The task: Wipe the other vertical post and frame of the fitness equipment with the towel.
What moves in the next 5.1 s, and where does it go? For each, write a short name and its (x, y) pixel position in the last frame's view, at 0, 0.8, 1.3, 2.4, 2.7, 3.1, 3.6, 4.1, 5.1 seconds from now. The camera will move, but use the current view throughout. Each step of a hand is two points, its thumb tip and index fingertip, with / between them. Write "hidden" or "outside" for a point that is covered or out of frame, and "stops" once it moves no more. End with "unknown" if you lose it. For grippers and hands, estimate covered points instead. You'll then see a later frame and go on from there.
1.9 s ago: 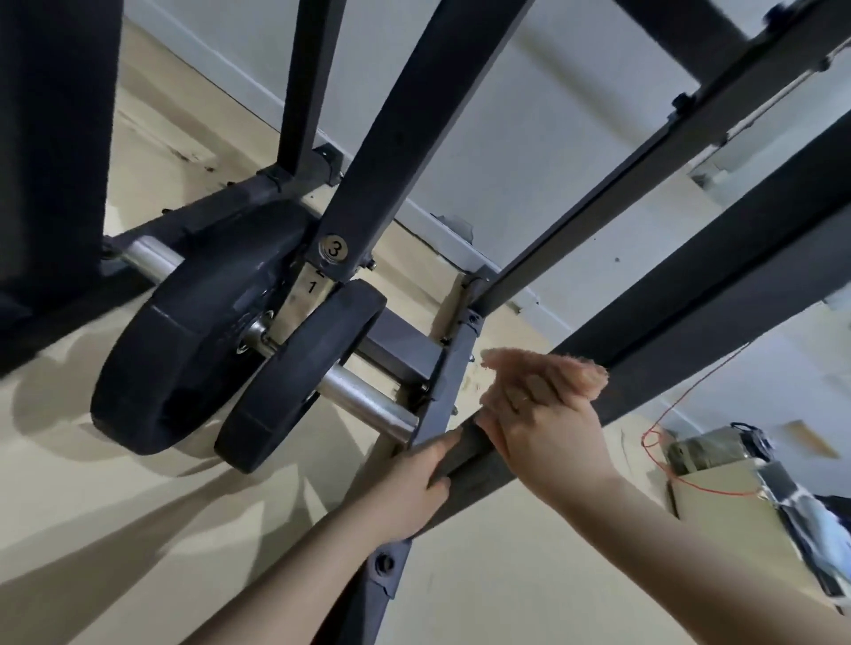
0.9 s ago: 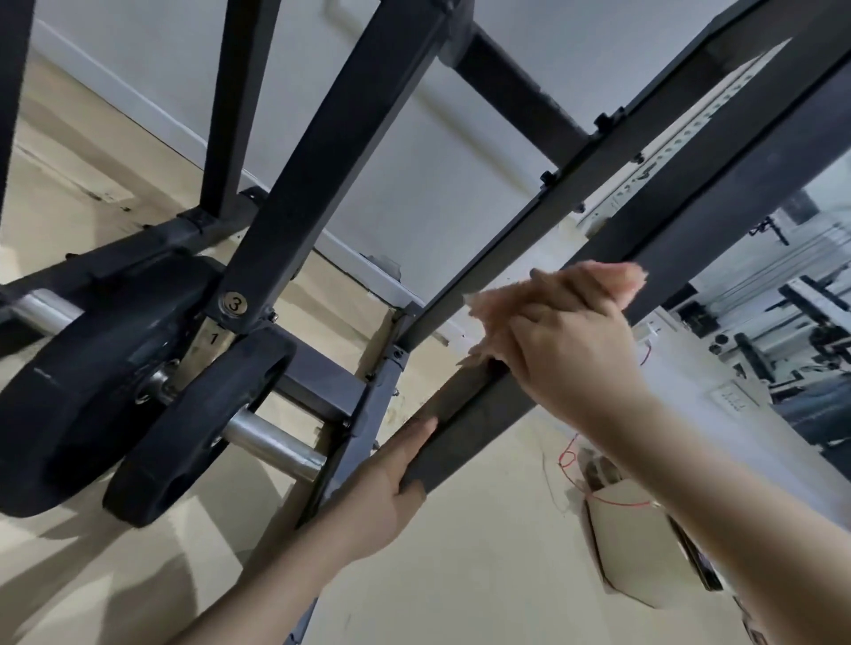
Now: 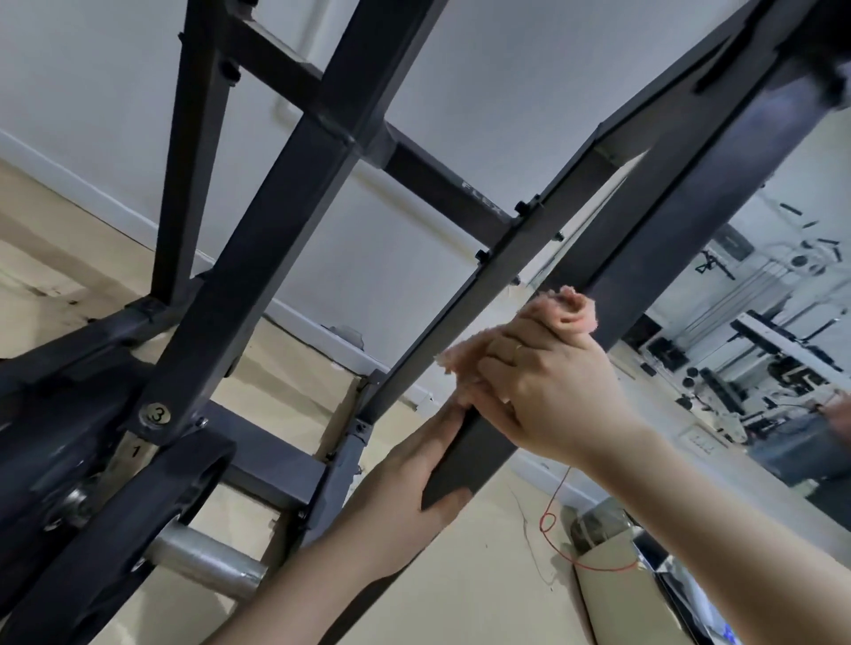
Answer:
pink towel: (529, 327) (692, 131) (688, 141) outside outside outside outside outside outside
left hand: (472, 484)/(473, 410) (529, 401)/(514, 338) (570, 320)/(560, 266) outside outside outside outside outside unknown
right hand: (473, 373)/(491, 376) (633, 168)/(619, 193) (635, 175)/(633, 202) outside outside outside outside outside outside

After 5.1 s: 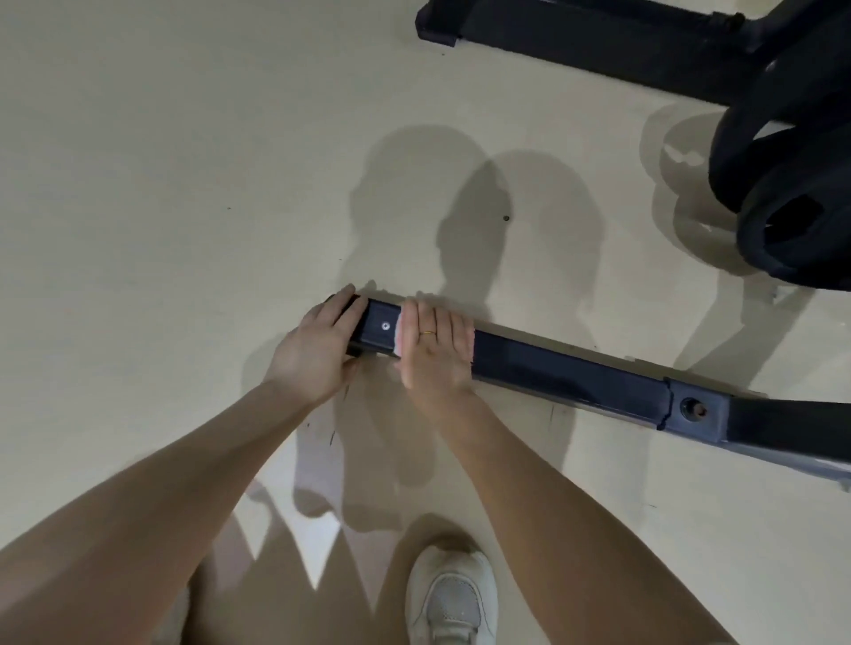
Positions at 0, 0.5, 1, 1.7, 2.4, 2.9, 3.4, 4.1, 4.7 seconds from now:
pink towel: (428, 335) (414, 329) (389, 324) (471, 349) (598, 377) (713, 359) (558, 352) (478, 340) (415, 354)
left hand: (358, 354)/(362, 292) (340, 341)/(346, 290) (344, 338)/(343, 301) (363, 336)/(369, 268) (481, 365)/(491, 320) (520, 373)/(533, 328) (483, 375)/(502, 319) (358, 323)/(389, 293) (364, 325)/(390, 293)
right hand: (405, 342)/(415, 295) (385, 344)/(395, 290) (356, 316)/(368, 305) (475, 337)/(474, 329) (597, 363)/(604, 368) (674, 395)/(679, 371) (521, 378)/(513, 332) (474, 366)/(468, 317) (392, 356)/(416, 351)

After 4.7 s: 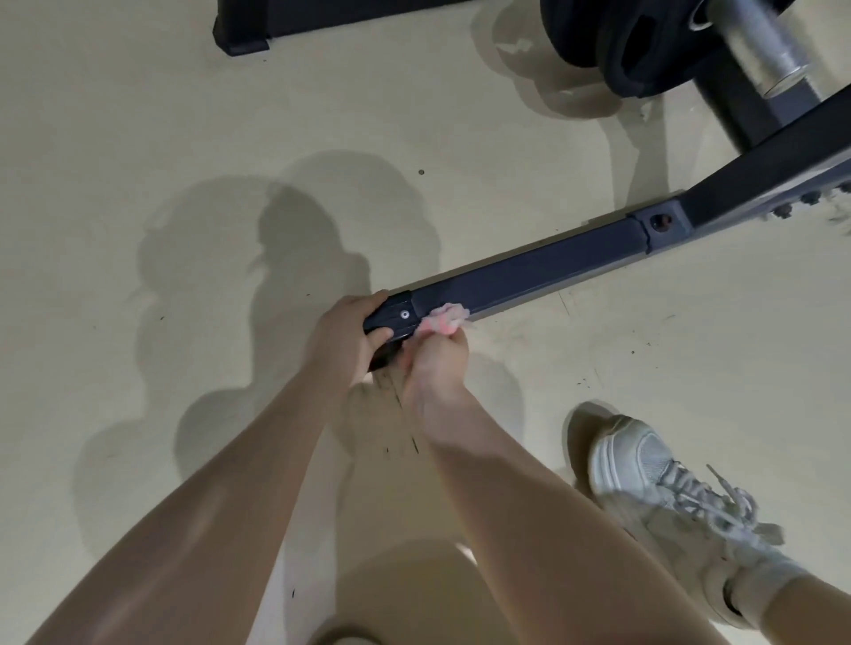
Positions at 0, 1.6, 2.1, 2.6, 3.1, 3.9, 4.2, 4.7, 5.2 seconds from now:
pink towel: (441, 322) (596, 251) (561, 263) (669, 228) (688, 228) outside (780, 203) outside outside
left hand: (383, 327)/(385, 287) (467, 304)/(475, 270) (494, 293)/(488, 269) (562, 300)/(572, 247) (562, 304)/(570, 249) outside outside outside outside
right hand: (427, 335)/(438, 321) (566, 279)/(572, 236) (557, 285)/(531, 264) (644, 251)/(652, 209) (694, 239)/(671, 216) outside (778, 223)/(771, 183) outside outside

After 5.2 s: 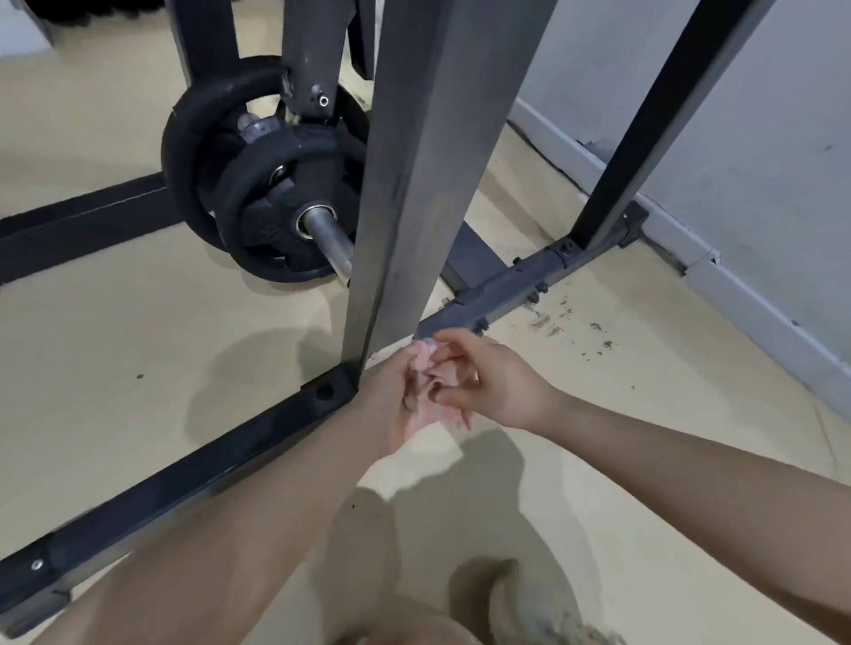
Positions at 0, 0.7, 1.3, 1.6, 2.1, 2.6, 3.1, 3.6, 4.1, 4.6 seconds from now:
pink towel: (433, 386) (498, 303) (468, 313) (457, 329) (502, 301) (534, 280) (544, 278) (555, 260) (535, 279) (464, 317)
left hand: (422, 344)/(455, 353) (440, 362)/(437, 323) (436, 388)/(421, 342) (439, 390)/(424, 340) (466, 371)/(451, 323) (472, 361)/(451, 321) (482, 338)/(467, 295) (491, 332)/(476, 290) (485, 356)/(468, 308) (434, 395)/(421, 345)
right hand: (437, 394)/(430, 342) (500, 296)/(500, 299) (479, 322)/(450, 306) (463, 346)/(435, 324) (502, 313)/(482, 291) (544, 296)/(522, 282) (559, 276)/(536, 266) (567, 273)/(547, 245) (541, 301)/(522, 272) (476, 335)/(443, 314)

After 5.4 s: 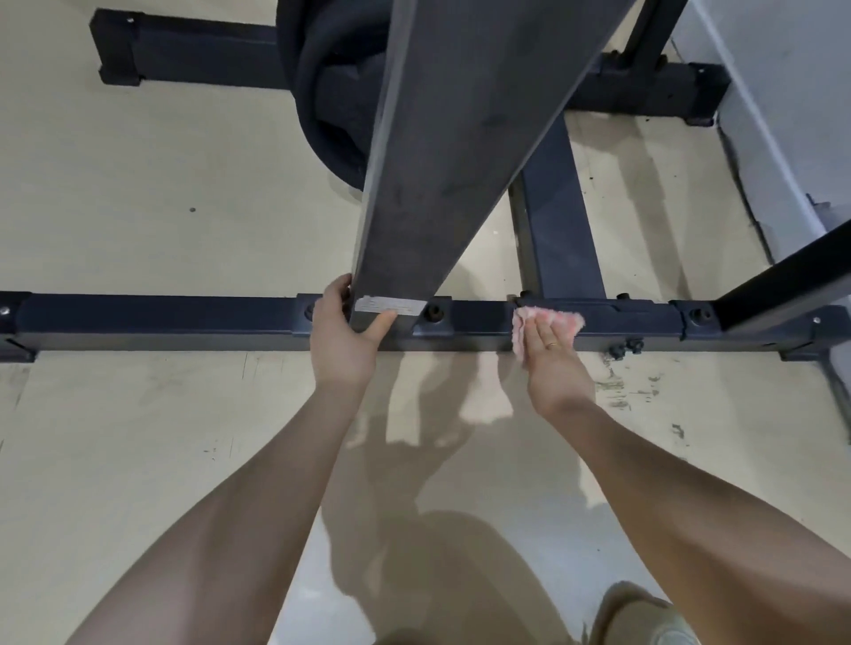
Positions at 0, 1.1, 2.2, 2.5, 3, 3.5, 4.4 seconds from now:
pink towel: (545, 328) (469, 332) (456, 345) (438, 356) (441, 355) (484, 332) (498, 329)
left hand: (389, 310)/(355, 275) (409, 347)/(363, 330) (388, 396)/(381, 354) (396, 385)/(396, 349) (407, 394)/(405, 362) (405, 390)/(365, 331) (454, 400)/(444, 357)
right hand: (545, 359)/(537, 303) (466, 351)/(461, 309) (456, 343)/(456, 329) (428, 367)/(429, 357) (447, 392)/(427, 385) (509, 367)/(475, 361) (521, 380)/(493, 369)

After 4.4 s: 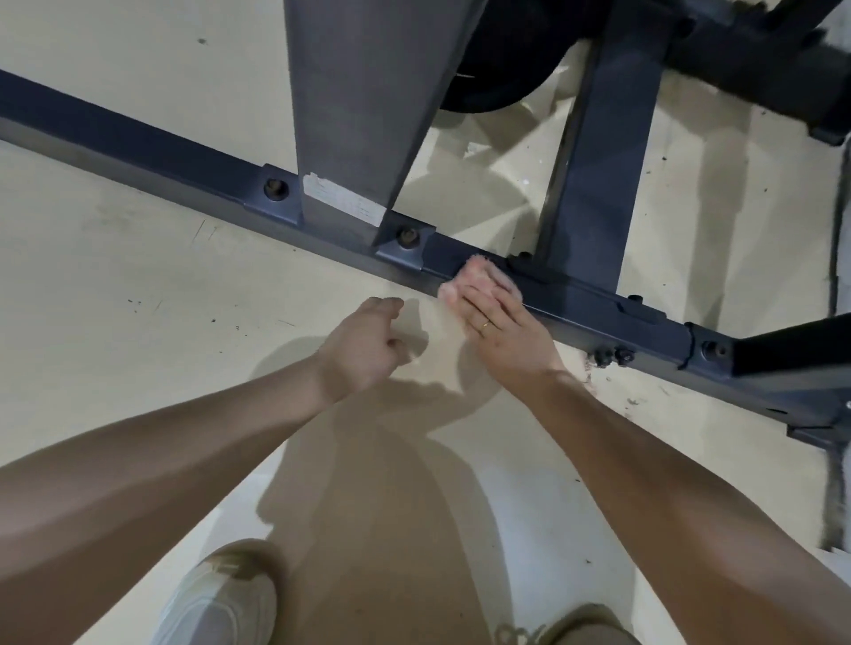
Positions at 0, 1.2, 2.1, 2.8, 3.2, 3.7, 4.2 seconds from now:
pink towel: (479, 283) (630, 329) (659, 362) outside outside outside hidden
left hand: (395, 338)/(405, 291) (465, 329)/(516, 280) (504, 333)/(531, 287) outside outside outside unknown
right hand: (481, 346)/(459, 325) (634, 366)/(636, 306) (650, 364)/(638, 351) outside outside outside unknown

